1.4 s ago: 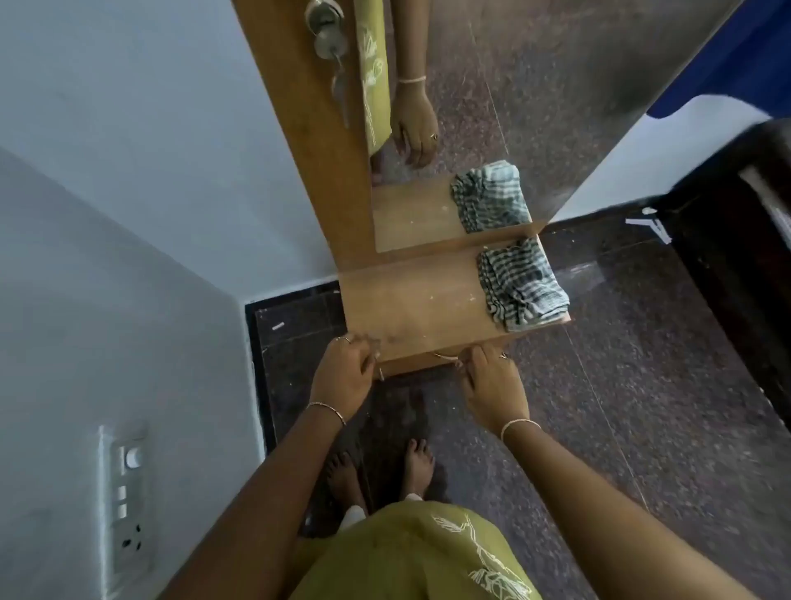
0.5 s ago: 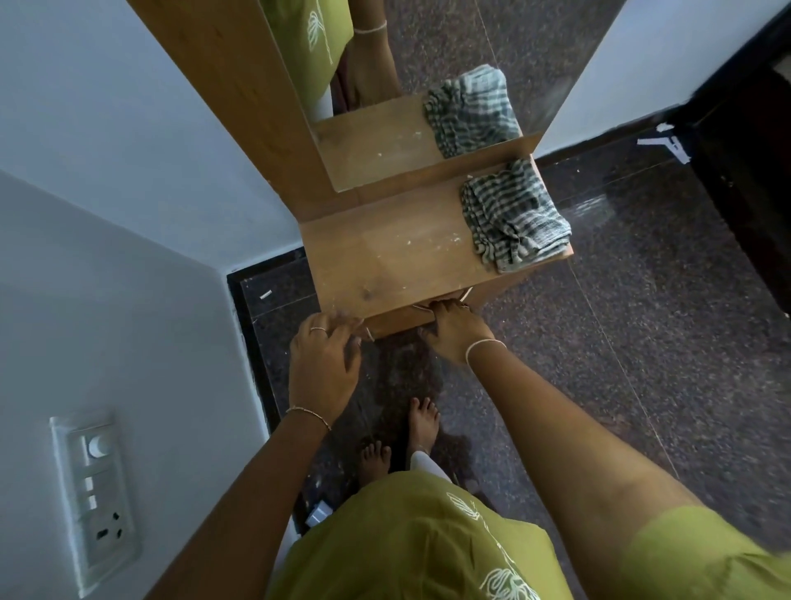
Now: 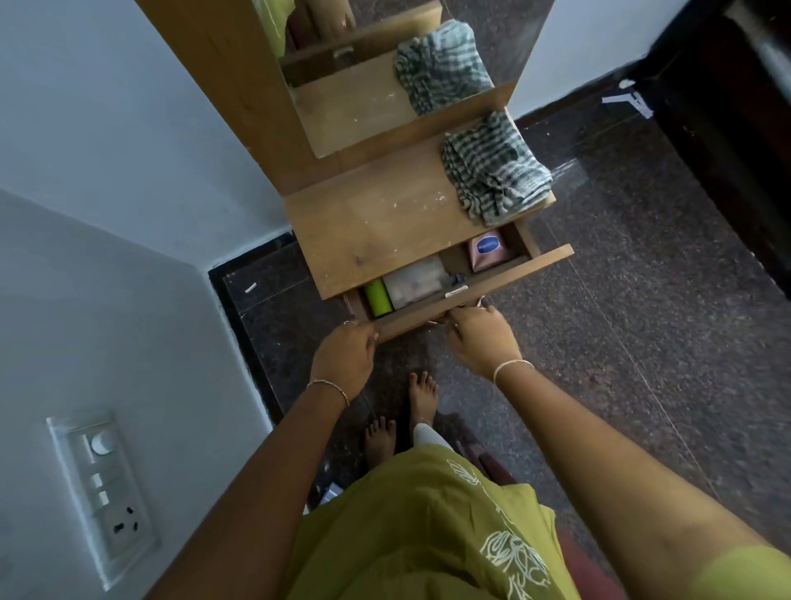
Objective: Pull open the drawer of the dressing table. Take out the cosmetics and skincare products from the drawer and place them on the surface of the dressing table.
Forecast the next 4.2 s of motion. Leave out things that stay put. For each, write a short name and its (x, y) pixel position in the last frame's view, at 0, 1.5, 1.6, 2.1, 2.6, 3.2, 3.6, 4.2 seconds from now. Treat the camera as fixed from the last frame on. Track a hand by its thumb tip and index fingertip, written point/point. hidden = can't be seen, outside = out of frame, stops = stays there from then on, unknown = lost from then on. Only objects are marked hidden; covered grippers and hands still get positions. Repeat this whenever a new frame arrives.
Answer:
wooden drawer: (451, 280) (461, 325) stops
flat translucent plastic box: (417, 282) (417, 282) (438, 339) (434, 341) (446, 288) (412, 185) (410, 179) (407, 187)
left hand: (372, 332)/(376, 326) (410, 377)/(409, 373) (406, 369)/(406, 364) (407, 366)/(409, 355) (437, 349)/(423, 290) (405, 234)/(399, 199) (414, 220)/(399, 191) (410, 306)/(404, 297)
right hand: (451, 325)/(451, 323) (468, 338)/(479, 342) (471, 340)/(478, 341) (458, 343)/(473, 330) (483, 295)/(480, 289) (446, 178)/(451, 188) (423, 206)/(448, 179) (434, 330)/(444, 321)

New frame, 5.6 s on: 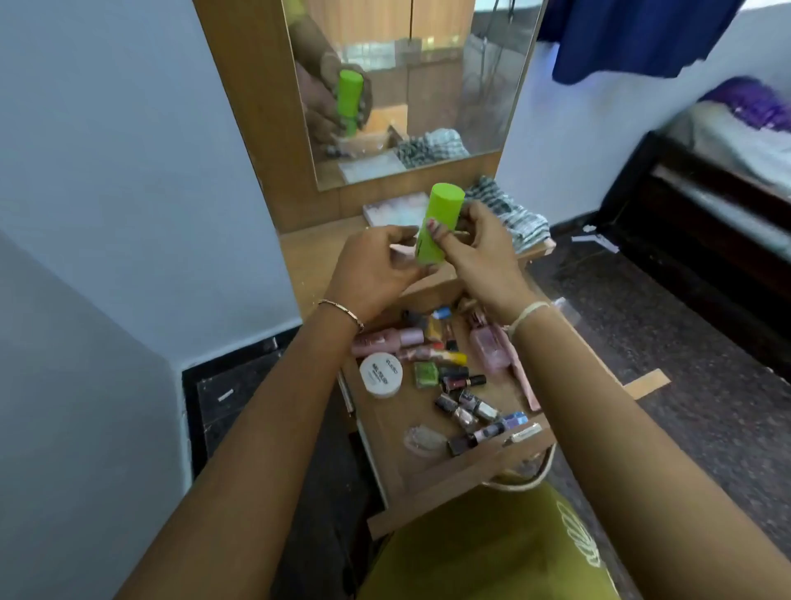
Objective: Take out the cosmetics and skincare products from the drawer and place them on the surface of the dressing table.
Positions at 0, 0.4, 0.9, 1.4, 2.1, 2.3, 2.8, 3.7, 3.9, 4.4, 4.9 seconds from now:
lime green bottle: (439, 223) (428, 174) stops
round white jar: (381, 374) (381, 374) (381, 374) (381, 374) (398, 383) (400, 378) (393, 280) (388, 215) stops
lip balm with yellow cap: (442, 356) (442, 356) (442, 356) hidden hidden hidden (457, 274) (439, 222) stops
pink bottle with pale cap: (387, 340) (387, 340) (387, 340) (387, 340) (387, 340) (387, 340) (387, 340) (387, 340) (387, 340) (387, 340) (402, 351)
left hand: (439, 266)/(421, 232) (398, 271)/(372, 246) (397, 273)/(369, 246) (403, 388)/(414, 346) (387, 380)/(388, 349) (401, 390)/(396, 345) (414, 305)/(384, 255) (403, 237)/(370, 198) (404, 249)/(381, 222) (381, 350)/(389, 335) (385, 353)/(386, 342)
right hand: (430, 221)/(438, 213) (418, 172)/(430, 167) (418, 188)/(441, 178) (436, 351)/(431, 338) (456, 360)/(450, 336) (455, 355)/(449, 335) (459, 280)/(464, 280) (441, 233)/(455, 224) (453, 251)/(463, 245) (439, 347)/(433, 332) (448, 348)/(438, 326)

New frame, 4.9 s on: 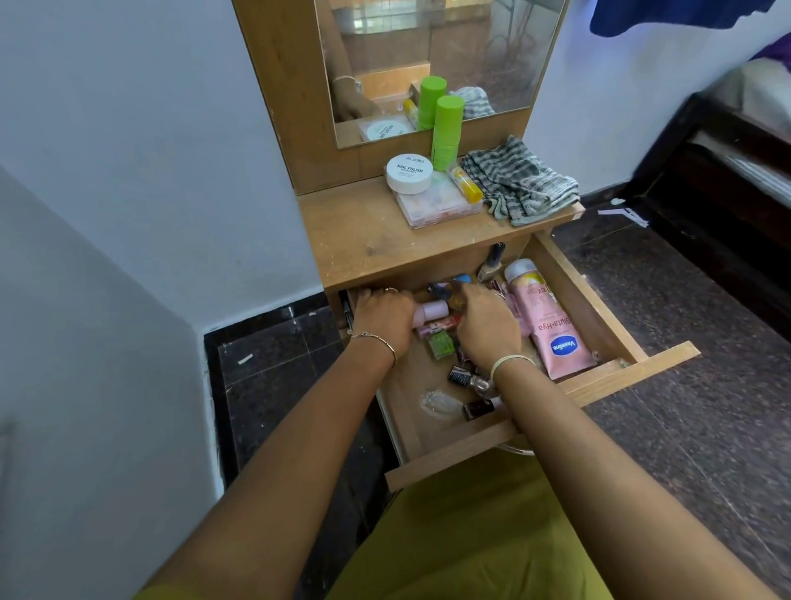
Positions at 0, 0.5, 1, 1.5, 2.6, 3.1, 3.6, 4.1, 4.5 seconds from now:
pink bottle with pale cap: (420, 314) (416, 292) (411, 288) (413, 286) (422, 154) stops
amber nail polish with black cap: (450, 297) (443, 300) (452, 290) (463, 278) (450, 160) (451, 163) (450, 157) stops
left hand: (403, 315)/(404, 305) (420, 313)/(408, 275) (434, 309)/(401, 286) (428, 305)/(400, 278) (430, 167)/(414, 147) (430, 176)/(415, 146) (432, 216)/(407, 193) (418, 321)/(433, 311) (414, 316)/(421, 311)
right hand: (467, 312)/(458, 290) (457, 314)/(450, 297) (434, 313)/(441, 294) (469, 278)/(472, 273) (453, 165)/(449, 137) (466, 183)/(478, 138) (473, 243)/(489, 226) (483, 327)/(482, 320) (481, 334)/(471, 323)

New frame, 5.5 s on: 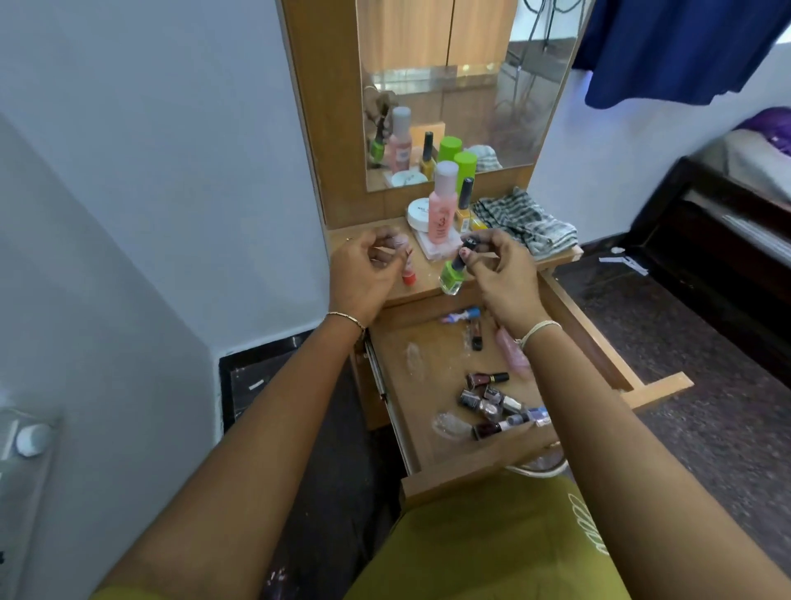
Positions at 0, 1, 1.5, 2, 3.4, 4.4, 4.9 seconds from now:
lip balm with red cap: (407, 265) (381, 214) stops
green nail polish with black cap: (455, 275) (397, 216) stops
maroon nail polish with black cap: (484, 379) (484, 379) (484, 379) (484, 379) (489, 322) (364, 213) (364, 217)
glitter nail polish with rose-gold cap: (480, 405) (480, 405) (480, 405) (480, 405) (459, 327) (344, 222) (348, 218)
left hand: (406, 249)/(396, 232) (383, 196)/(379, 187) (382, 199)/(377, 181) (412, 248)/(404, 225) (463, 349)/(455, 327) (355, 229)/(341, 221) (356, 225)/(343, 215)
right hand: (465, 254)/(465, 241) (404, 161)/(400, 170) (406, 157)/(390, 154) (431, 212)/(432, 198) (502, 317)/(499, 310) (374, 198)/(361, 191) (378, 195)/(364, 190)

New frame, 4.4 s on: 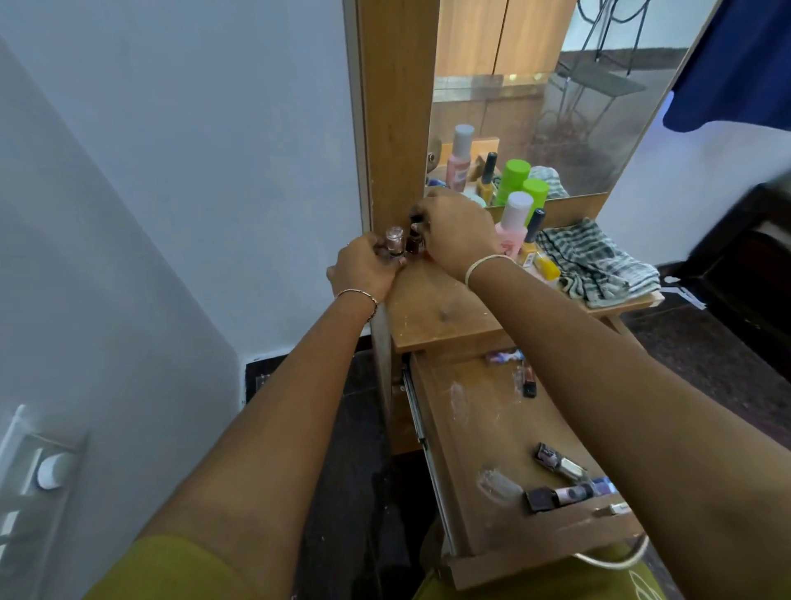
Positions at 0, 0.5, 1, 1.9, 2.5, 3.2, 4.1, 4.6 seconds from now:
glitter nail polish with silver cap: (560, 463) (560, 463) (560, 463) (559, 459) (567, 409) (538, 371) (433, 261) (432, 259)
dark nail polish with white cap: (552, 497) (552, 497) (552, 497) (552, 497) (552, 488) (482, 345) (411, 257) (411, 257)
left hand: (405, 253)/(390, 243) (407, 250)/(393, 237) (444, 313)/(430, 288) (548, 498)/(547, 475) (533, 478)/(547, 466) (483, 369)/(472, 342) (417, 277)/(405, 259) (415, 279)/(400, 251)
right hand: (430, 222)/(416, 213) (434, 219)/(418, 211) (461, 269)/(456, 250) (563, 459)/(561, 443) (576, 418)/(567, 392) (538, 382)/(551, 373) (455, 250)/(437, 236) (448, 252)/(439, 236)

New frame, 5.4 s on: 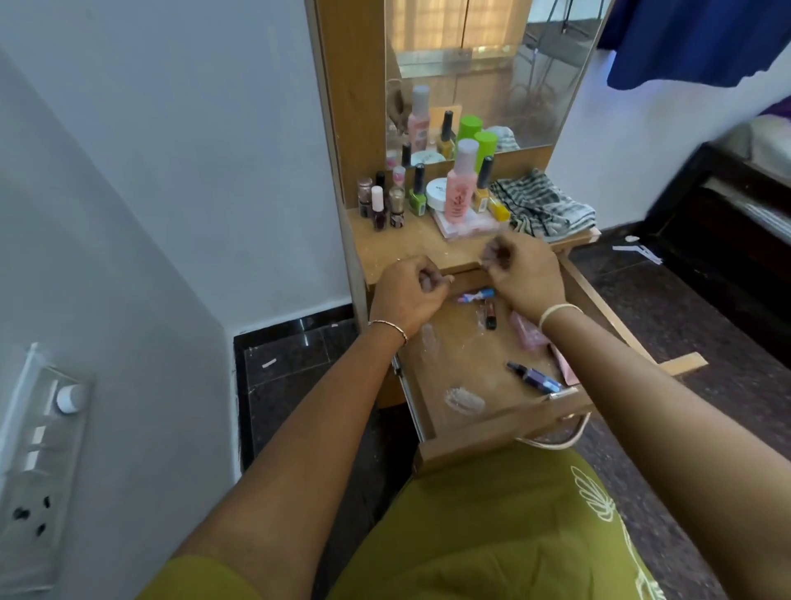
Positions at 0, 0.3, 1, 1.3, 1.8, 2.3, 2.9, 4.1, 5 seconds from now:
lip balm with blue cap: (476, 296) (476, 296) (477, 302) (476, 306) (443, 275) (380, 219) (391, 216) stops
lipstick with clear cap and black base: (491, 314) (491, 314) (500, 325) (499, 324) (496, 280) (423, 218) (413, 214) stops
small blue spray bottle: (535, 377) (535, 377) (535, 377) (535, 377) (535, 377) (535, 377) (535, 377) (535, 377) (519, 355)
left hand: (450, 280)/(441, 283) (468, 317)/(464, 288) (459, 299)/(463, 292) (471, 309)/(468, 302) (449, 271)/(445, 257) (382, 204)/(371, 191) (395, 206)/(387, 190) (497, 328)/(498, 307) (506, 348)/(505, 337)
right hand: (490, 263)/(490, 263) (517, 320)/(513, 313) (500, 328)/(502, 322) (506, 325)/(504, 321) (506, 293)/(502, 283) (431, 226)/(415, 182) (431, 214)/(419, 194) (526, 321)/(527, 316) (557, 341)/(559, 333)

